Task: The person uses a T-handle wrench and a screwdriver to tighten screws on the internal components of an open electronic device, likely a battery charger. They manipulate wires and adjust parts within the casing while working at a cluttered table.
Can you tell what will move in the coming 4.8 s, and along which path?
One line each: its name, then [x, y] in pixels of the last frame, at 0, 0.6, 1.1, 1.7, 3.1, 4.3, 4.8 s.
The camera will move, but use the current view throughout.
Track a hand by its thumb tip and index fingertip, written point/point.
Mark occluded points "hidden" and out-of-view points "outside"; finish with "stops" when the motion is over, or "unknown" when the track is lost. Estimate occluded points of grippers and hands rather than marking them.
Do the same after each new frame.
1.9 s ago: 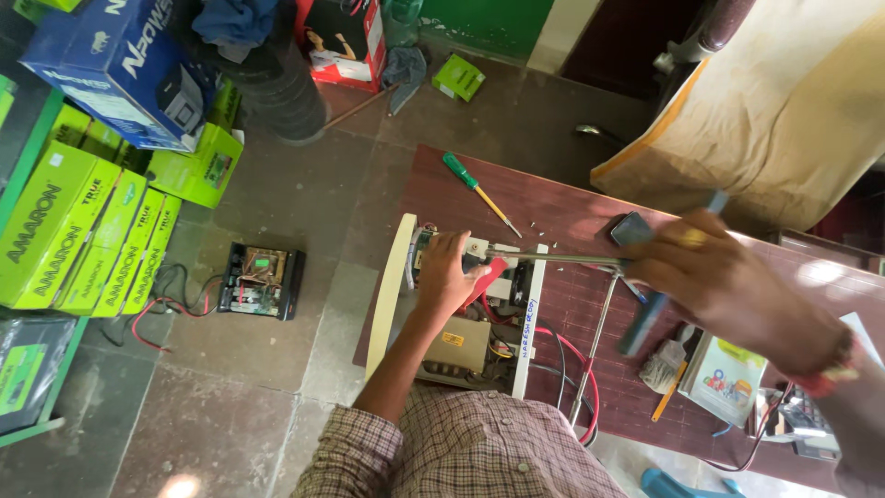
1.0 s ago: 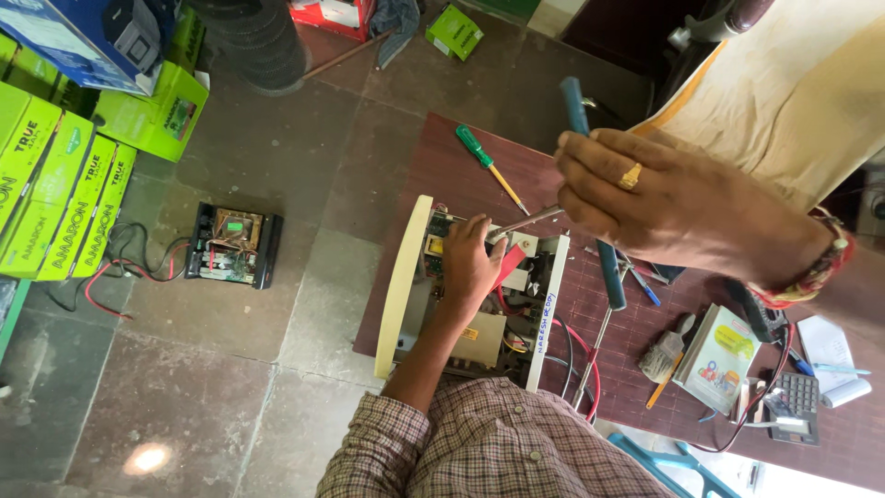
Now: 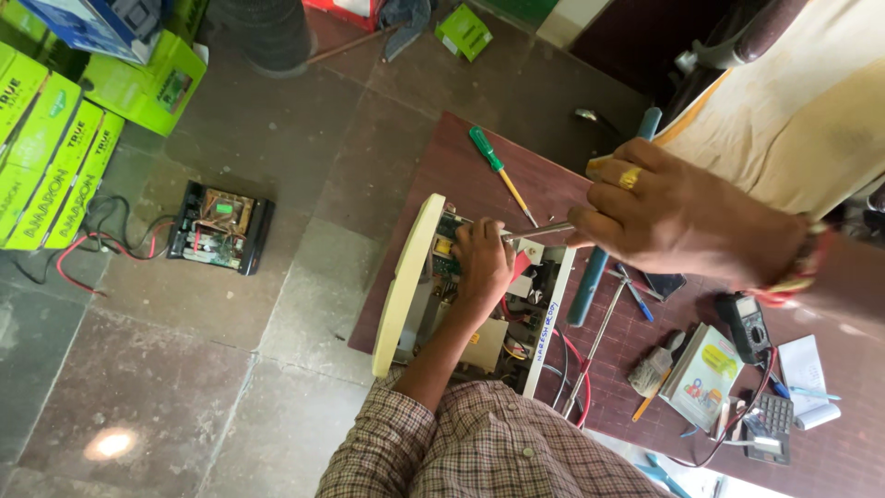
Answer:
T-handle wrench with blue grip: [564, 227] [611, 244] [610, 250] hidden [622, 233] [667, 277] [663, 307]
left hand: [508, 245]/[499, 224] [532, 263]/[518, 234] [532, 256]/[514, 238] [492, 240]/[475, 228] [481, 248]/[489, 228] [461, 257]/[466, 246] [450, 262]/[428, 217]
right hand: [591, 238]/[595, 212] [671, 266]/[631, 249] [665, 270]/[618, 256] [551, 235]/[510, 232] [712, 233]/[663, 220] [741, 312]/[715, 277] [640, 374]/[639, 350]

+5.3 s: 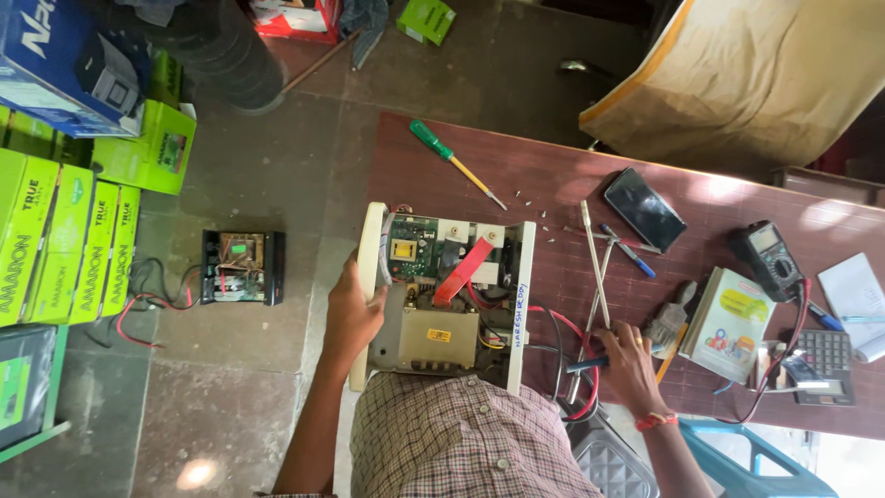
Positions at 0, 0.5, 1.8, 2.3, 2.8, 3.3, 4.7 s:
T-handle wrench with blue grip: [599, 288] [583, 255] stops
left hand: [384, 287]/[363, 248] [378, 297]/[360, 256] [401, 290]/[404, 267] [403, 290]/[406, 268] [416, 283]/[421, 264] [422, 284]/[424, 264] [495, 275]/[499, 265]
right hand: [593, 356]/[597, 330] [606, 364]/[592, 326] [518, 212]/[519, 212] [515, 209]/[514, 210] [554, 230]/[554, 230] [546, 239]/[538, 232] [507, 264]/[510, 253]

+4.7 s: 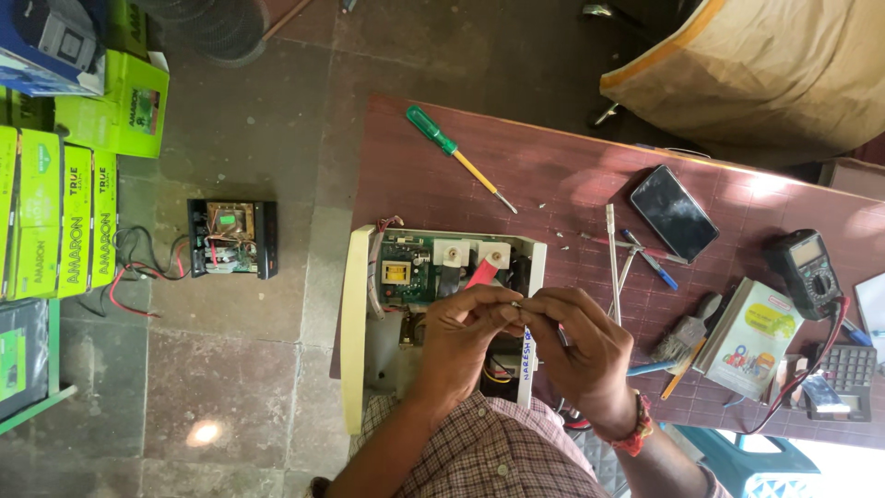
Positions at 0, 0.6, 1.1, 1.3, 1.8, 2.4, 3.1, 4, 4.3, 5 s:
grey-sleeved wire bundle with white connectors: [373, 263] [373, 263] [373, 263] [373, 263] hidden hidden [334, 279] [335, 269] [333, 271] [326, 271]
left hand: [512, 310]/[518, 297] [514, 328]/[513, 308] [515, 326]/[515, 306] [495, 307]/[491, 285] [396, 287]/[379, 265] [363, 254]/[331, 215] [346, 282]/[328, 278] [347, 272]/[331, 272] stops
right hand: [527, 312]/[532, 301] [527, 318]/[531, 312] [536, 321]/[539, 313] [570, 264]/[574, 268] [566, 231]/[564, 231] [426, 219]/[411, 214] [406, 226]/[380, 220] [415, 220]/[396, 225] [409, 205]/[388, 206] [463, 163]/[464, 138]

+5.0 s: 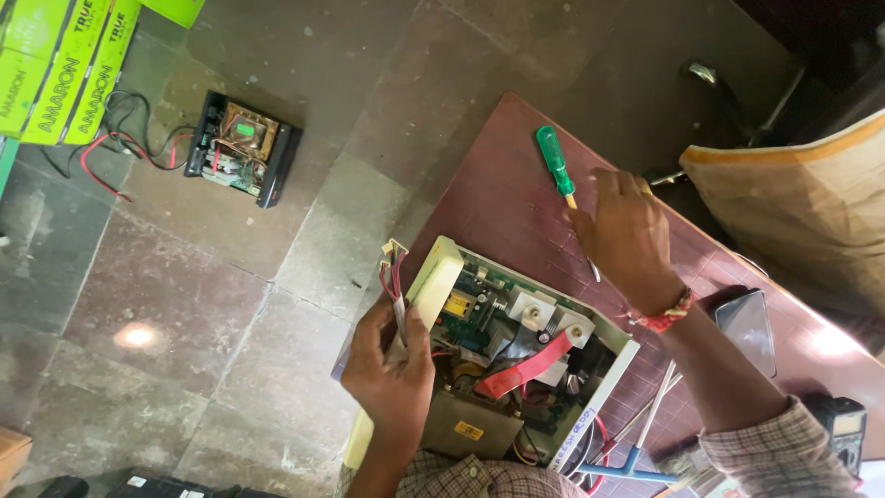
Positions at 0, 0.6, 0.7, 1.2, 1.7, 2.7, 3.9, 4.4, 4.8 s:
green-handled screwdriver: [570, 198] [611, 276] [561, 292] [510, 282] [514, 286] [523, 300] [520, 279] [504, 279] [513, 271]
grey-sleeved wire bundle with white connectors: [398, 304] [423, 299] stops
left hand: [412, 314]/[393, 297] [489, 347]/[473, 307] [493, 332]/[455, 288] [491, 291]/[454, 256] [486, 296]/[457, 267] [477, 302]/[461, 282] [462, 303]/[452, 267] [474, 295]/[441, 246] [460, 303]/[447, 269]
right hand: [569, 215]/[584, 190] [576, 279]/[579, 264] [532, 290]/[542, 276] [496, 287]/[496, 276] [497, 286]/[498, 281] [505, 295]/[503, 281] [497, 274]/[499, 265] [491, 277]/[489, 270] [496, 275]/[497, 266]

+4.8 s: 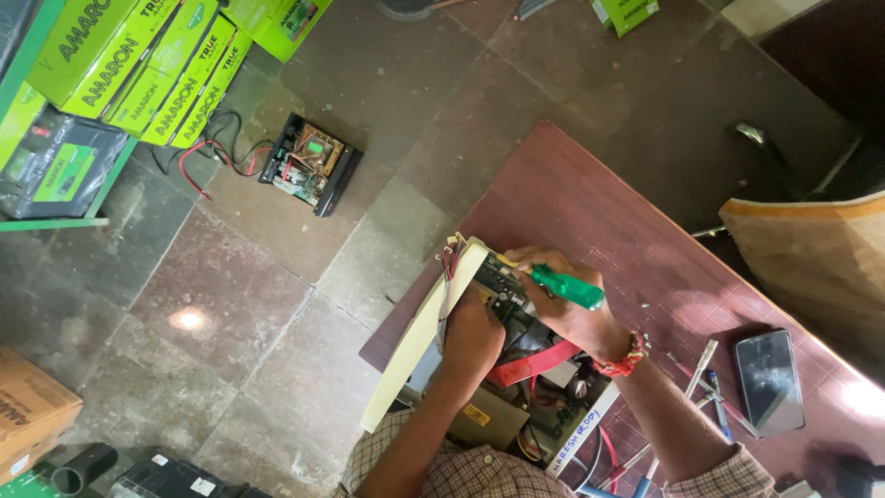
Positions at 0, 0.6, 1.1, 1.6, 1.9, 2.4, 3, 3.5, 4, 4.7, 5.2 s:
green-handled screwdriver: [538, 274] [538, 259] [540, 264] [545, 266] [546, 268] [549, 271] [569, 291] [531, 268] [527, 272] [534, 275] [542, 278]
left hand: [485, 305]/[477, 273] [492, 306]/[469, 259] [491, 305]/[471, 262] [488, 305]/[475, 266] [490, 305]/[475, 267] [487, 303]/[475, 271] [474, 294]/[468, 246] [484, 286]/[468, 244] [492, 283]/[479, 252] [479, 292]/[473, 255] [485, 294]/[473, 247]
right hand: [521, 274]/[524, 264] [520, 267]/[520, 253] [520, 270]/[521, 257] [524, 270]/[525, 258] [523, 270]/[525, 257] [527, 273]/[530, 261] [544, 286]/[552, 278] [516, 273]/[517, 260] [513, 274]/[514, 265] [516, 275]/[521, 265] [526, 279]/[528, 268]

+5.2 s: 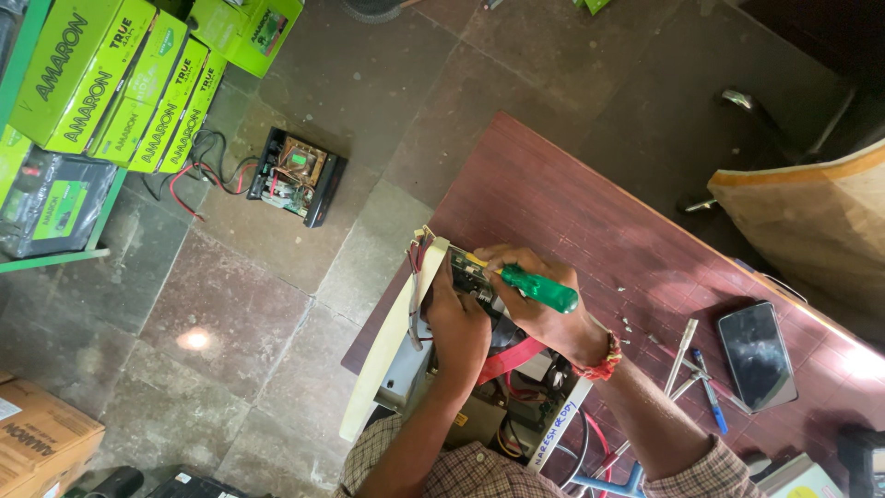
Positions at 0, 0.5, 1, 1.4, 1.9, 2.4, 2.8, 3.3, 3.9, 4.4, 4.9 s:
green-handled screwdriver: [509, 274] [516, 278] [507, 286] [499, 288] [495, 287] [500, 278] [500, 273] [507, 277] [497, 273] [658, 378] [634, 350]
open cream-cased inverter: [472, 369] [472, 369] [472, 369] [472, 369] [472, 369] [472, 369] [472, 369] [472, 369] [472, 369] [467, 380] [503, 358]
grey-sleeved wire bundle with white connectors: [415, 282] [415, 282] [415, 282] [415, 282] [415, 282] [415, 282] [415, 282] [415, 282] [415, 282] [419, 281] [388, 402]
left hand: [461, 294]/[444, 249] [459, 295]/[447, 247] [465, 292]/[443, 248] [473, 295]/[457, 258] [472, 294]/[458, 258] [473, 293]/[451, 251] [468, 293]/[453, 245] [462, 292]/[447, 250] [477, 303]/[452, 278] [443, 316]/[409, 281] [391, 395]/[382, 382]
right hand: [493, 276]/[493, 265] [498, 278]/[501, 268] [497, 288]/[494, 278] [487, 286]/[482, 276] [484, 284]/[479, 278] [486, 280]/[484, 274] [488, 275]/[485, 270] [491, 278]/[489, 274] [486, 278]/[486, 268] [627, 372]/[657, 374] [610, 356]/[642, 358]

